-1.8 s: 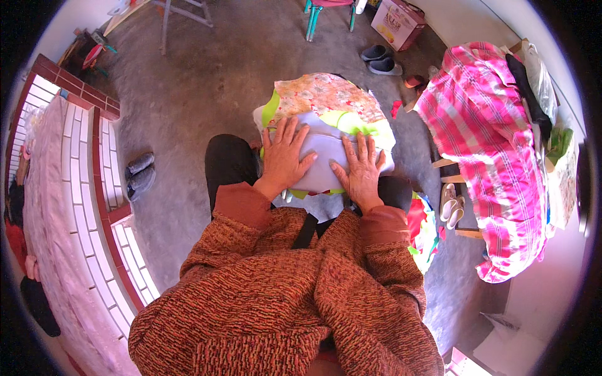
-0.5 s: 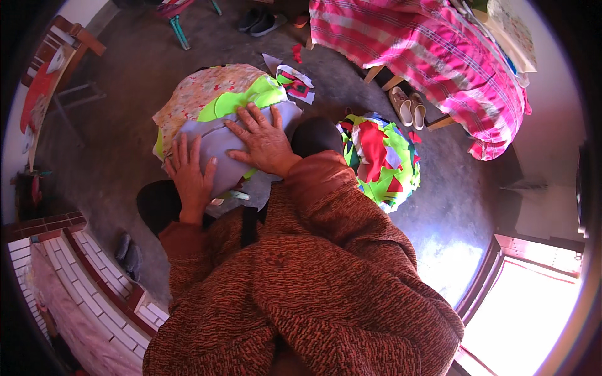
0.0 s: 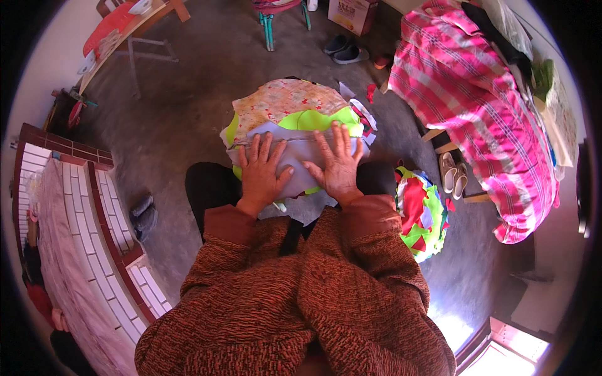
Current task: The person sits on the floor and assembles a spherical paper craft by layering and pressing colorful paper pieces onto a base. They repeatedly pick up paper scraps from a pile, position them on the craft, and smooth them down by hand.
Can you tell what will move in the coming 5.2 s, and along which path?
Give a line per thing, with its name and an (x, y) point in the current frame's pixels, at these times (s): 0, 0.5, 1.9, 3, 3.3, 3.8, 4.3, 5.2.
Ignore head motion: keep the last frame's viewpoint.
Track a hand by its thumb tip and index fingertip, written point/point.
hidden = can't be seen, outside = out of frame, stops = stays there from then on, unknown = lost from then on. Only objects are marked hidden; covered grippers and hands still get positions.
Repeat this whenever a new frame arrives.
lavender-gray fabric piece: (299, 160) (299, 160) (304, 163) (305, 131) stops
right hand: (306, 163)/(318, 132) (310, 161)/(317, 134) (360, 148)/(362, 141) (307, 143)/(313, 114) (304, 144)/(311, 115) (304, 149)/(311, 122) (361, 213)/(388, 190) (394, 213)/(395, 207)

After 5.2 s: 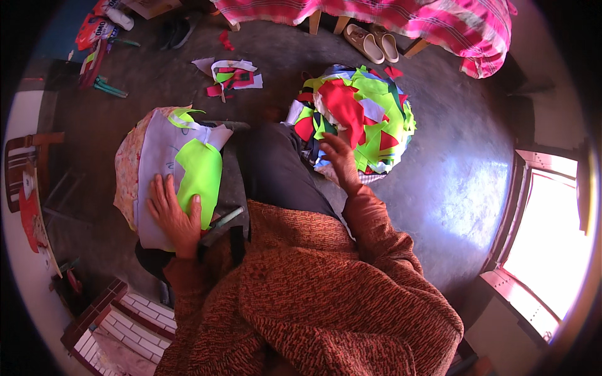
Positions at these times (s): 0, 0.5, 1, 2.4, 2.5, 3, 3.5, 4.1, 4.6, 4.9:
red and gray patchwork fabric piece: (342, 108) (340, 108) (352, 114) (179, 180) (180, 181) (180, 179) (165, 190) (168, 179) (162, 192) (129, 244)
right hand: (322, 146)/(321, 135) (347, 149)/(355, 139) (373, 127)/(371, 127) (194, 132)/(201, 117) (196, 135)/(204, 116) (199, 138)/(204, 114) (197, 154)/(201, 110) (198, 154)/(198, 119) (198, 143)/(198, 119) (192, 149)/(196, 121)

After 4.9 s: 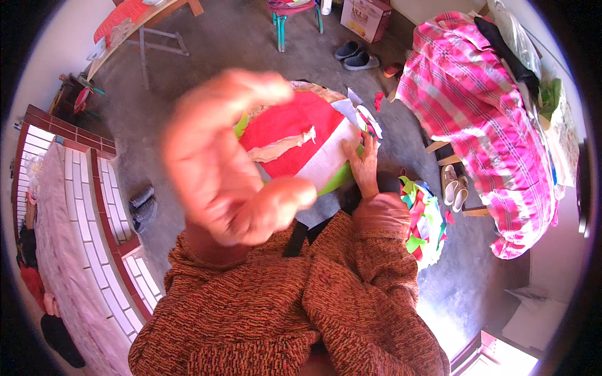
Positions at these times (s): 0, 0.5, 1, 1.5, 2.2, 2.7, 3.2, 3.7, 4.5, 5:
left hand: (264, 169)/(273, 134) (140, 286)/(86, 317) (108, 297)/(61, 316) (95, 291)/(49, 301) (91, 291)/(36, 293) unknown
right hand: (344, 144)/(359, 132) (341, 145)/(360, 130) (351, 147)/(365, 133) (512, 346)/(471, 345) unknown

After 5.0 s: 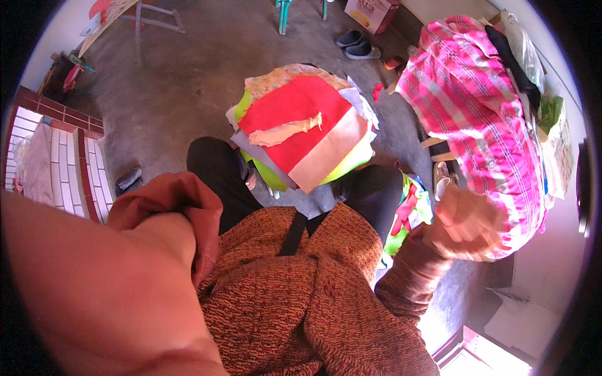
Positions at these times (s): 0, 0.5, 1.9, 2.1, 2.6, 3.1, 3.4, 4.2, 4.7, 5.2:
lime green notched fabric piece: hidden hidden hidden hidden hidden (385, 223) (401, 219) (412, 227) (430, 211) (373, 162)
right hand: (483, 228)/(465, 213) (366, 192)/(367, 187) (379, 211)/(391, 210) (375, 209)/(393, 210) (380, 215)/(388, 215) (395, 222)/(393, 221) (401, 228)/(394, 229) (426, 233)/(423, 235) (445, 202)/(438, 189) (401, 149)/(387, 138)

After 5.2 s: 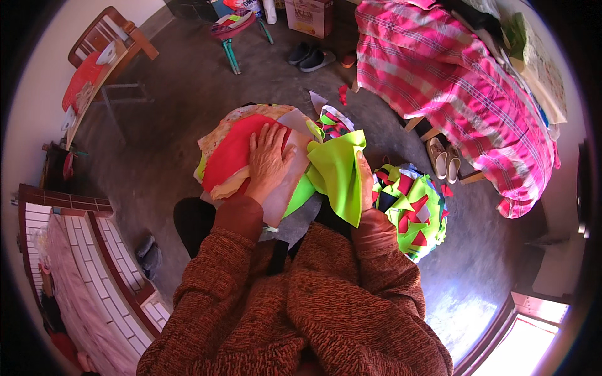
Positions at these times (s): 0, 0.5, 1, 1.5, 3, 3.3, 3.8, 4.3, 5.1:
lime green notched fabric piece: (340, 174) (333, 177) (309, 173) (269, 173) (271, 168) (261, 173) stops
lime green long fabric piece: hidden hidden (311, 190) (303, 180) (303, 183) (286, 189) (283, 176) (283, 170) (253, 111)
dark green fabric piece: hidden hidden (340, 148) (343, 146) (343, 145) (324, 150) (312, 174) (312, 181) (334, 167)
left hand: (292, 149)/(284, 128) (342, 184)/(331, 169) (303, 169)/(306, 166) (249, 160)/(249, 154) (276, 185)/(263, 161) (310, 186)/(303, 174) (313, 187)/(301, 177) (300, 182)/(298, 183) (259, 87)/(262, 88)
right hand: (360, 152)/(343, 146) (347, 154)/(338, 150) (337, 154)/(329, 151) (342, 153)/(333, 150) (339, 155)/(332, 149) (319, 169)/(312, 169) (311, 182)/(310, 179) (310, 178)/(307, 175) (353, 152)/(340, 137)

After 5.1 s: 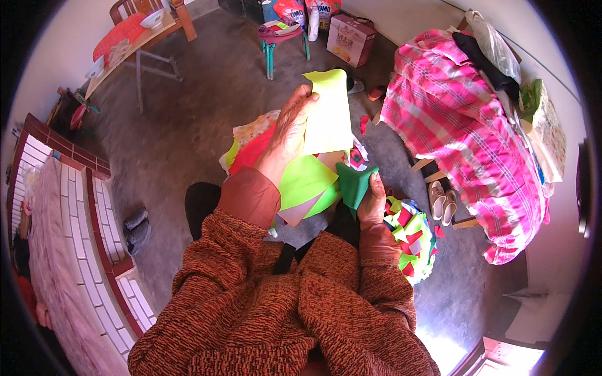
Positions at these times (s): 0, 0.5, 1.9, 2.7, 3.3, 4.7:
lime green long fabric piece: (327, 113) (321, 145) (313, 147) stops
dark green fabric piece: (354, 184) (354, 186) (348, 185) (326, 169) (227, 101) (274, 120)
left hand: (317, 96)/(319, 97) (305, 144)/(300, 134) (338, 201)/(346, 167) (310, 158)/(322, 160) (214, 97)/(222, 97) (286, 135)/(282, 129)
right hand: (375, 174)/(365, 158) (375, 174)/(367, 162) (384, 172)/(351, 161) (385, 173)/(349, 158) (375, 173)/(344, 163) (353, 178)/(339, 167)

